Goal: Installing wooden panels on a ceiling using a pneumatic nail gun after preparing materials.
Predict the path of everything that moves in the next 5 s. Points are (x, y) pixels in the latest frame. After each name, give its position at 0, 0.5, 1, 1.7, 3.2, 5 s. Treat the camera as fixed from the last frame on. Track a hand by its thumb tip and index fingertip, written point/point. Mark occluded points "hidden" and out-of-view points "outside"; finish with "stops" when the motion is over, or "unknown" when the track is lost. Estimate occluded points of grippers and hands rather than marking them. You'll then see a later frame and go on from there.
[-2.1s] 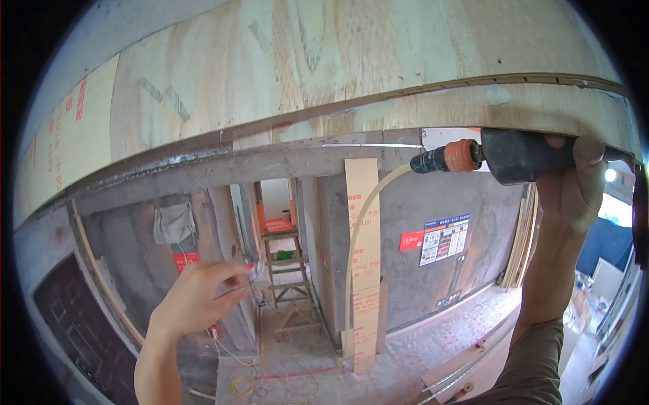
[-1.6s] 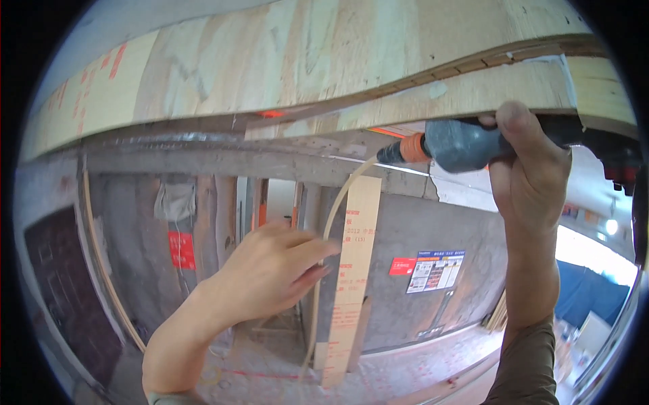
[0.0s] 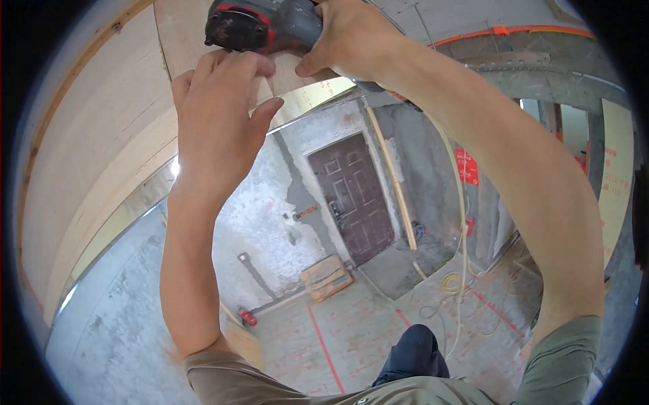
grey and red pneumatic nail gun with air hose: (269, 24) (266, 24) (371, 44) (367, 45) outside (284, 21)
left hand: (269, 99)/(270, 67) (264, 103)/(263, 74) (269, 102)/(265, 72) (269, 107)/(268, 70) (341, 79)/(341, 47) (344, 76)/(341, 58)
right hand: (310, 71)/(326, 46) (316, 68)/(332, 40) (391, 71)/(393, 46) (392, 71)/(384, 43) (461, 30)/(464, 28) (348, 3)/outside

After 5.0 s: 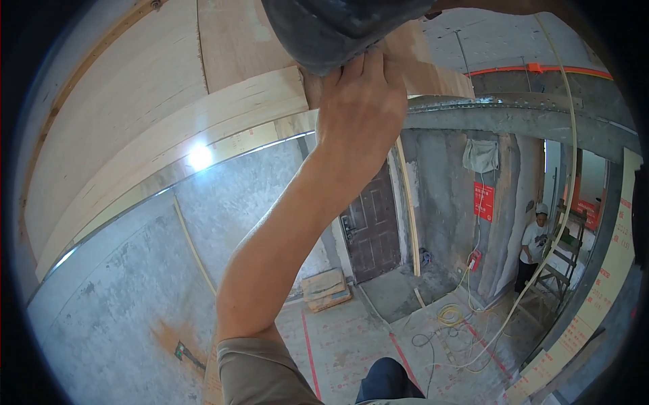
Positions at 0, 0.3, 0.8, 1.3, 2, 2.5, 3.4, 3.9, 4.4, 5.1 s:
grey and red pneumatic nail gun with air hose: (340, 25) (342, 26) (339, 23) (336, 21) (335, 16) (333, 17) outside (544, 101) (500, 98) (489, 96)
left hand: (387, 94)/(388, 75) (387, 91)/(387, 71) (392, 91)/(391, 75) (388, 91)/(389, 68) (386, 97)/(388, 68) (384, 97)/(387, 67) (388, 98)/(393, 67) (389, 92)/(390, 62) (395, 92)/(386, 66) (388, 69)/(380, 55)

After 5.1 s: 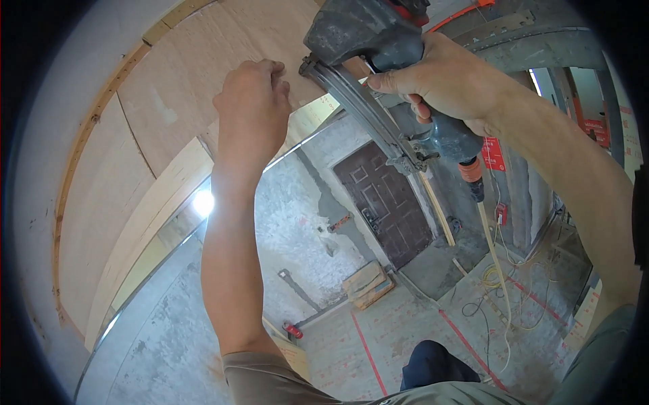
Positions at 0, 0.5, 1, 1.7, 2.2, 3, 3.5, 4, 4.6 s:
grey and red pneumatic nail gun with air hose: (385, 59) (383, 59) (386, 64) (511, 91) (415, 91) (262, 107) (266, 123) (256, 136) (255, 136)
left hand: (285, 85)/(276, 73) (282, 80)/(274, 75) (281, 78)/(275, 75) (212, 140)/(205, 135) (218, 162)/(207, 131) (227, 167)/(208, 133) stops
right hand: (372, 86)/(392, 92) (369, 83)/(402, 91) (369, 88)/(399, 98) (486, 123)/(491, 138) (393, 141)/(419, 148) (218, 124)/(270, 135) (231, 141)/(287, 150) (230, 173)/(298, 176) (238, 176)/(294, 178)

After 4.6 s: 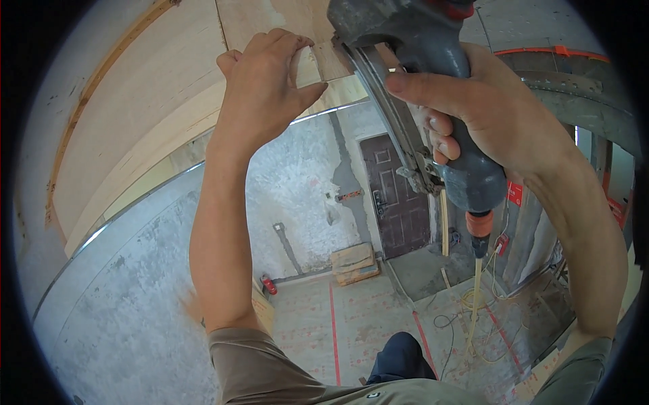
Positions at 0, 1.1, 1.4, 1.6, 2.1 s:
grey and red pneumatic nail gun with air hose: (421, 63) (438, 71) (517, 229) (517, 276) (502, 290)
left hand: (315, 85)/(307, 46) (314, 82)/(302, 31) (275, 107)/(281, 71) (295, 135)/(296, 111) (295, 86)/(301, 71)
right hand: (386, 86)/(434, 113) (401, 114)/(437, 137) (491, 269)/(493, 278) (489, 302)/(490, 309) (484, 307)/(488, 312)

